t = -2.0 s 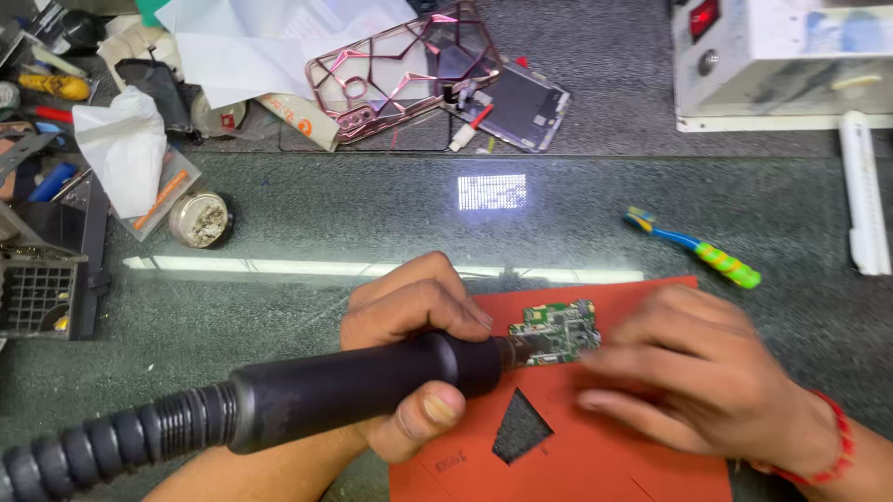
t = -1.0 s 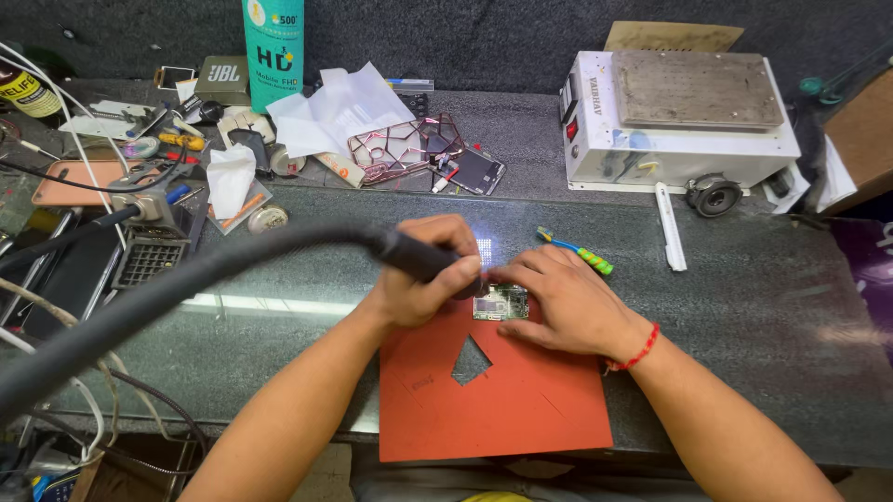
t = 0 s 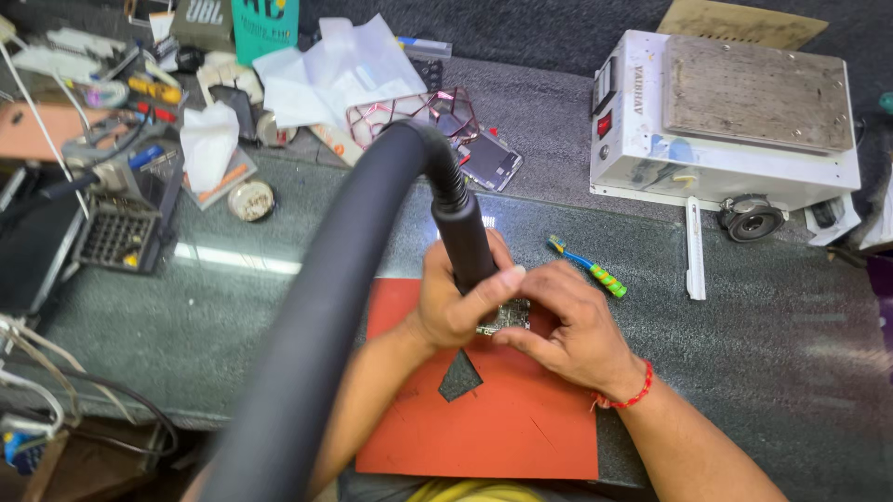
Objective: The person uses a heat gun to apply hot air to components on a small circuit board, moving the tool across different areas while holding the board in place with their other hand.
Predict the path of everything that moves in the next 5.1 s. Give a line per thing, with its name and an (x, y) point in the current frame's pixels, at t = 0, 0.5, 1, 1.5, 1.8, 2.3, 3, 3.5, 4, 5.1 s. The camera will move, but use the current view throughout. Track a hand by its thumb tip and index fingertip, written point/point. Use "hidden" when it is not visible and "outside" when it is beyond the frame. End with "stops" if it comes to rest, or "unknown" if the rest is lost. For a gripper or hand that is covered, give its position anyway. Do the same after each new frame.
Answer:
black heat gun with hose: (467, 248) (464, 244) (451, 232) (474, 245) (466, 245) (478, 249) (469, 234) (462, 239) (475, 233) (469, 244)
left hand: (516, 273)/(506, 277) (508, 265)/(502, 278) (496, 250)/(489, 263) (504, 255)/(510, 263) (512, 270)/(507, 284) (532, 273)/(523, 276) (522, 253)/(515, 255) (505, 257)/(499, 266) (518, 252)/(516, 256) (523, 266)/(520, 261)

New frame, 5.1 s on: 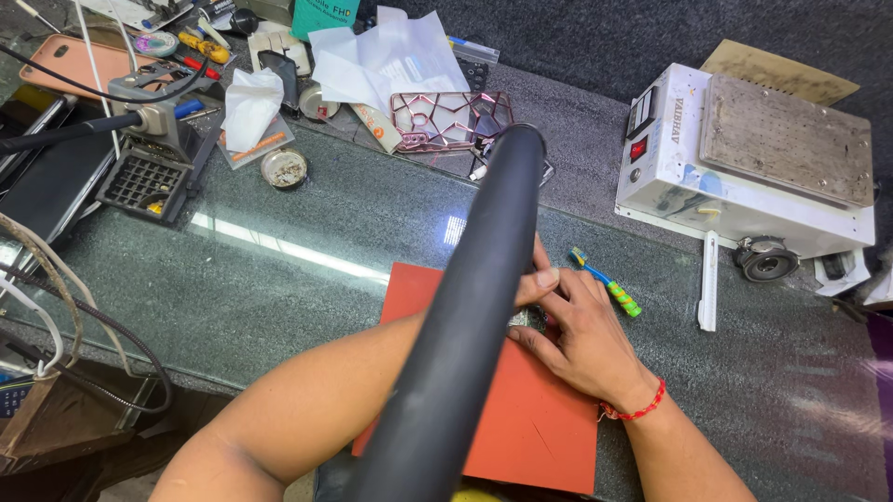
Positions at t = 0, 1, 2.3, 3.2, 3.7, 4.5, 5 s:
black heat gun with hose: (505, 244) (521, 238) (490, 215) (520, 234) (518, 234) (532, 241) (504, 235)
left hand: (555, 272)/(551, 268) (534, 266)/(540, 261) (529, 233)/(520, 253) (551, 256)/(546, 255) (553, 265)/(552, 249) (549, 285)/(555, 274) (546, 262)/(535, 273)
right hand: (515, 333)/(526, 293) (519, 336)/(521, 292) (576, 291)/(572, 272) (534, 336)/(533, 293) (530, 334)/(527, 299) (525, 335)/(528, 285) (514, 340)/(526, 294)

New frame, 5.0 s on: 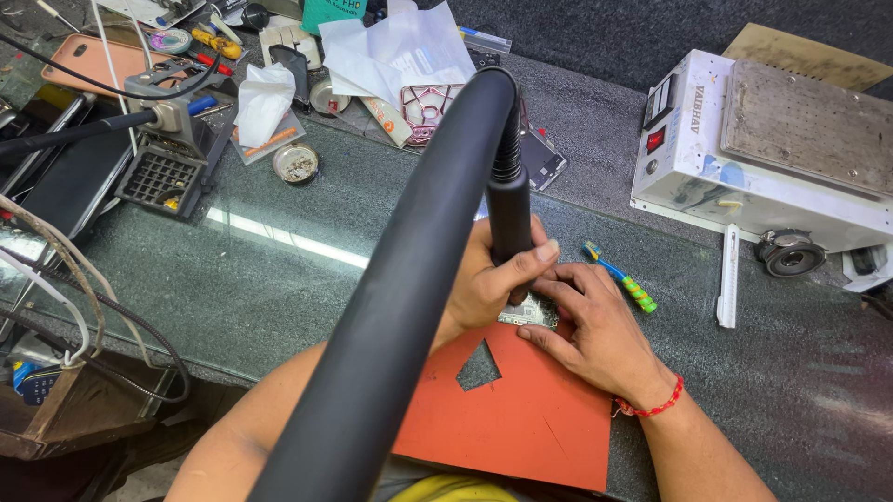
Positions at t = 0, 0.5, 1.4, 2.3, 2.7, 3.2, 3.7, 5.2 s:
black heat gun with hose: (511, 227) (523, 235) (513, 233) (527, 241) (513, 231) (524, 230) (522, 226) (507, 226)
left hand: (553, 254)/(543, 266) (555, 264)/(546, 274) (554, 258)/(547, 266) (548, 274)/(559, 265) (558, 270)/(555, 262) (541, 252)/(555, 249) (560, 261)/(544, 267) (558, 256)/(546, 260)
right hand: (523, 335)/(535, 287) (524, 335)/(536, 288) (524, 335)/(536, 286) (540, 330)/(539, 295) (529, 334)/(538, 290) (527, 333)/(531, 294) (521, 332)/(532, 284) (534, 325)/(572, 261)

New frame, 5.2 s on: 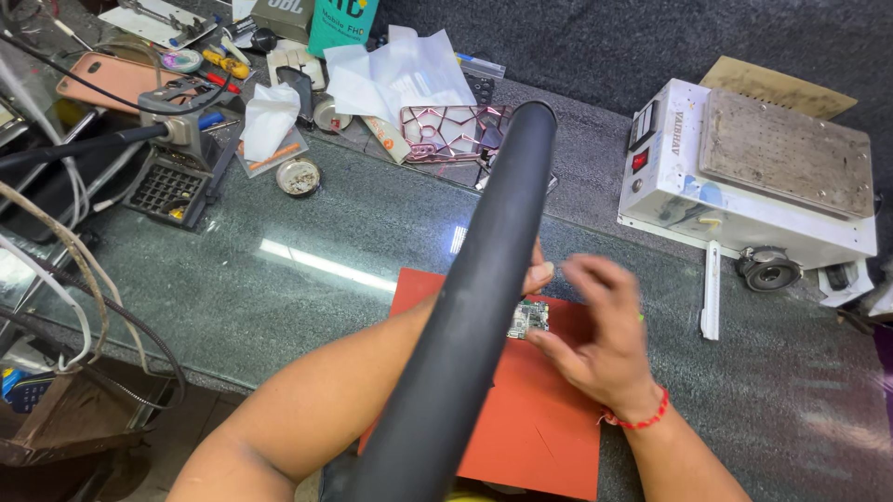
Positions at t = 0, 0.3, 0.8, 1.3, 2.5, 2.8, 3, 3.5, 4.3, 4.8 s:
left hand: (558, 267)/(547, 271) (560, 266)/(544, 267) (551, 265)/(542, 270) (555, 250)/(541, 263) (564, 259)/(552, 264) (566, 255)/(550, 261) (564, 256)/(550, 266) (567, 263)/(553, 268) (545, 251)/(538, 262) (550, 259)/(542, 266)
right hand: (533, 334)/(571, 272) (590, 399)/(735, 332) (518, 346)/(535, 294) (518, 338)/(533, 292) (521, 338)/(532, 291) (560, 323)/(556, 309) (555, 324)/(556, 314) (522, 341)/(536, 302) (615, 384)/(613, 378) (528, 348)/(535, 301)

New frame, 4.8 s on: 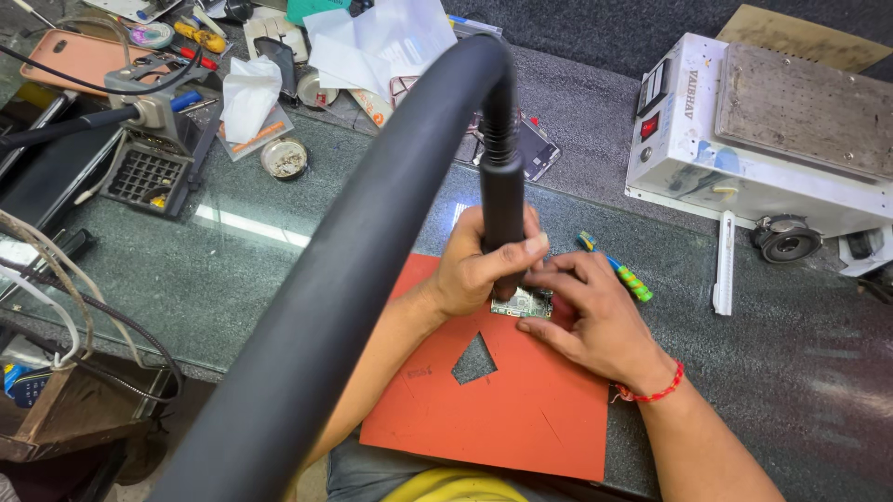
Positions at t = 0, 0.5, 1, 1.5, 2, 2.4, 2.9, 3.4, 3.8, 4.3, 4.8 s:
black heat gun with hose: (504, 216) (521, 221) (508, 231) (505, 230) (497, 220) (487, 204) (500, 213) (509, 212) (520, 220) (516, 224) (523, 222)
left hand: (541, 239)/(533, 247) (536, 261)/(543, 252) (550, 254)/(542, 261) (549, 258)/(537, 261) (542, 239)/(531, 247) (528, 222)/(522, 231) (546, 231)/(535, 240) (537, 241)/(527, 251) (552, 255)/(540, 257) (545, 265)/(543, 255) (537, 259)/(544, 249)
right hand: (524, 331)/(530, 282) (549, 324)/(537, 276) (523, 328)/(532, 276) (523, 327)/(533, 279) (522, 328)/(528, 276) (521, 328)/(525, 276) (521, 327)/(527, 276) (521, 324)/(529, 274) (522, 323)/(531, 274) (528, 321)/(536, 281) (534, 318)/(537, 285)

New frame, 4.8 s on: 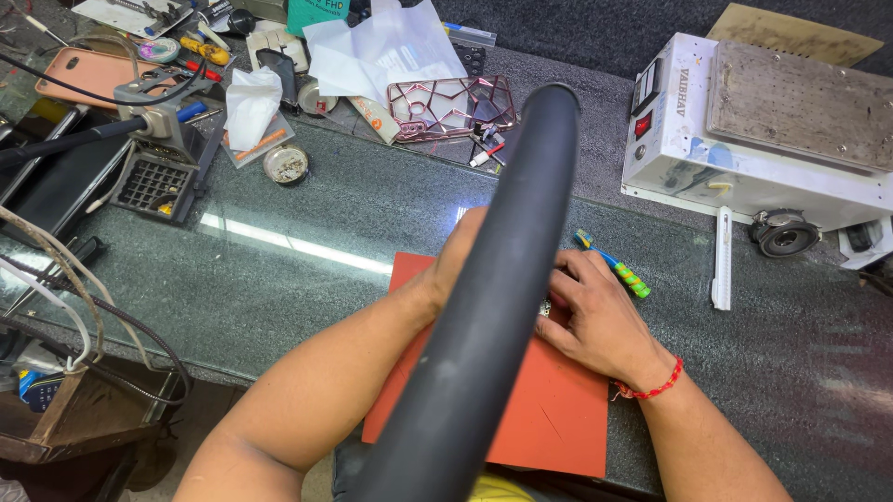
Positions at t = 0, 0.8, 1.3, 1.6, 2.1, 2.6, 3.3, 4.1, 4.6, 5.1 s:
left hand: (534, 260)/(541, 250) (540, 267)/(548, 247) (539, 264)/(543, 256) (543, 259)/(546, 256) (551, 262)/(544, 266) (552, 268)/(547, 262) (549, 269)/(550, 262) (540, 270)/(557, 256) (551, 265)/(547, 263) (547, 263)/(537, 262)

